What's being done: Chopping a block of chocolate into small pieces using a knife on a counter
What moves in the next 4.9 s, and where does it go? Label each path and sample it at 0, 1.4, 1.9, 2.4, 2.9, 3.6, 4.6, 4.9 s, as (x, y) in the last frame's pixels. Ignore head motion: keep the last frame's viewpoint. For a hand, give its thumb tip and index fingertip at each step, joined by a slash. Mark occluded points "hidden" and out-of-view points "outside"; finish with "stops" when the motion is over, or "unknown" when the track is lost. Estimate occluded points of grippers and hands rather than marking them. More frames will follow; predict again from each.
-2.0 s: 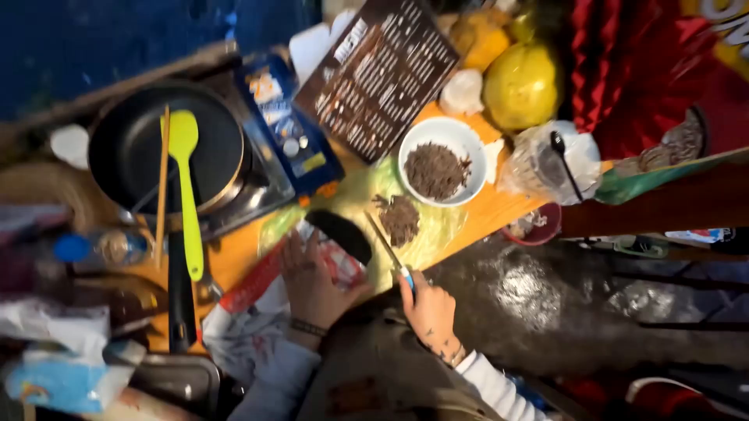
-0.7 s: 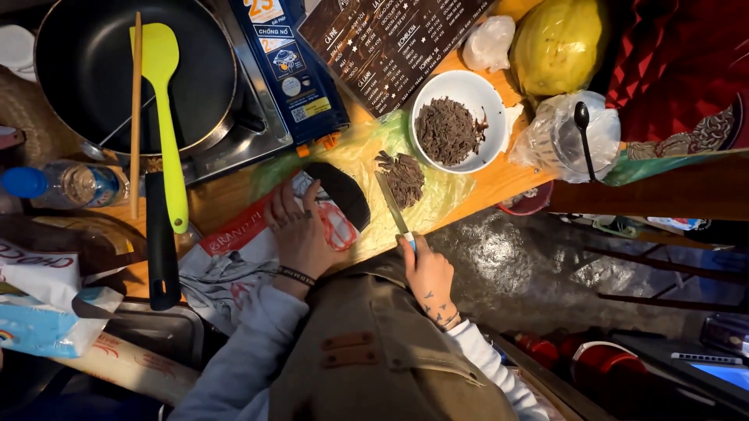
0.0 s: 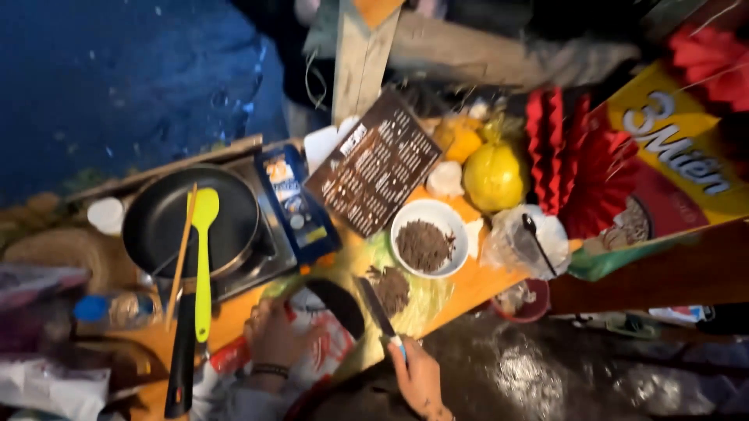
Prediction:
knife with blue and white handle: (382, 318) (376, 325) (376, 320) (380, 322) (373, 332) (362, 337) stops
chocolate block in red and white wrapper: (298, 339) (296, 339) (279, 351) (280, 353) (274, 333) stops
left hand: (327, 324)/(286, 295) (342, 352)/(324, 292) (346, 357)/(309, 284) (348, 363)/(310, 288) (365, 313)/(347, 275) (391, 260)/(378, 249) (384, 263)/(370, 253) (382, 262)/(366, 253)
right hand: (393, 349)/(397, 349) (388, 350)/(394, 350) (381, 344)/(393, 356) (388, 359)/(395, 365) (367, 370)/(380, 378) (359, 377)/(370, 384) (354, 376)/(369, 373) (354, 374)/(369, 375)

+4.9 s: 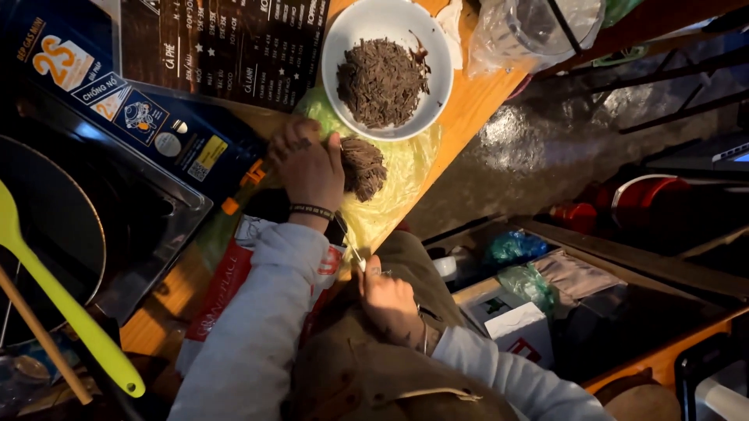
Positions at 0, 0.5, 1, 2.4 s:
left hand: (335, 134)/(307, 126) (339, 137)/(307, 128) (341, 137)/(317, 130) (330, 198)/(314, 172)

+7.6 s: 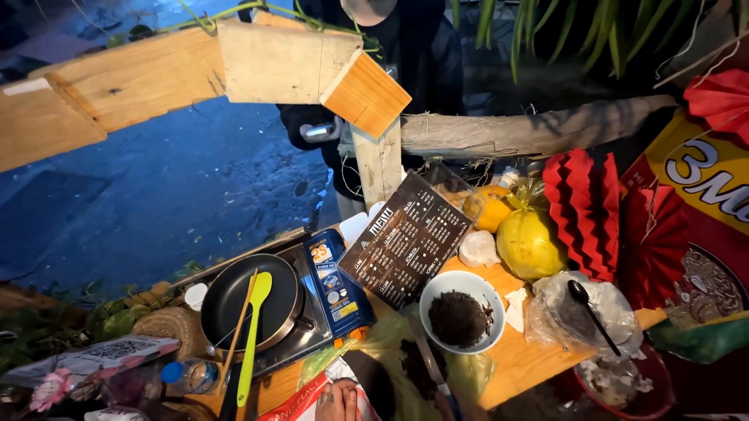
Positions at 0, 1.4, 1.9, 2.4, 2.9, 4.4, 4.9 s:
knife with blue and white handle: (431, 366) (396, 398) (396, 399) (397, 398) (398, 402) stops
chocolate block in red and white wrapper: (334, 392) (311, 404) stops
left hand: (352, 392)/(353, 386) (415, 330)/(409, 332) (415, 330)/(407, 331) (414, 328)/(407, 332) (415, 330)/(407, 333) (417, 335)/(406, 334) (419, 335)/(407, 333)
right hand: (439, 396)/(440, 388) outside outside stops

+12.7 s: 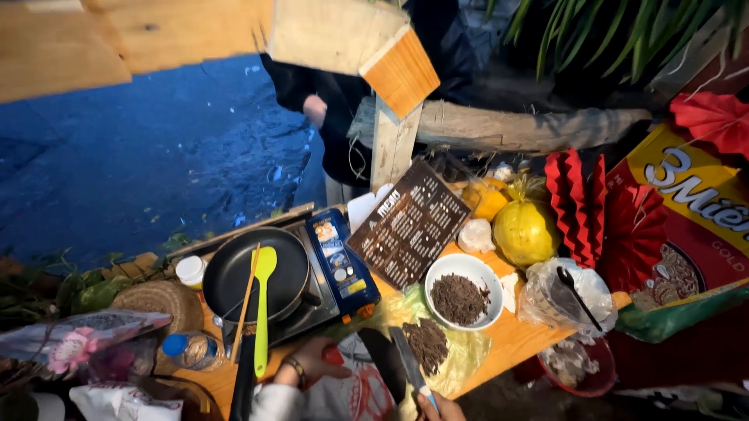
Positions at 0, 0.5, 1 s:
chocolate block in red and white wrapper: (339, 380) (338, 397) (339, 397)
right hand: (420, 395)/(419, 412) (425, 398)/outside (423, 399)/(435, 410)

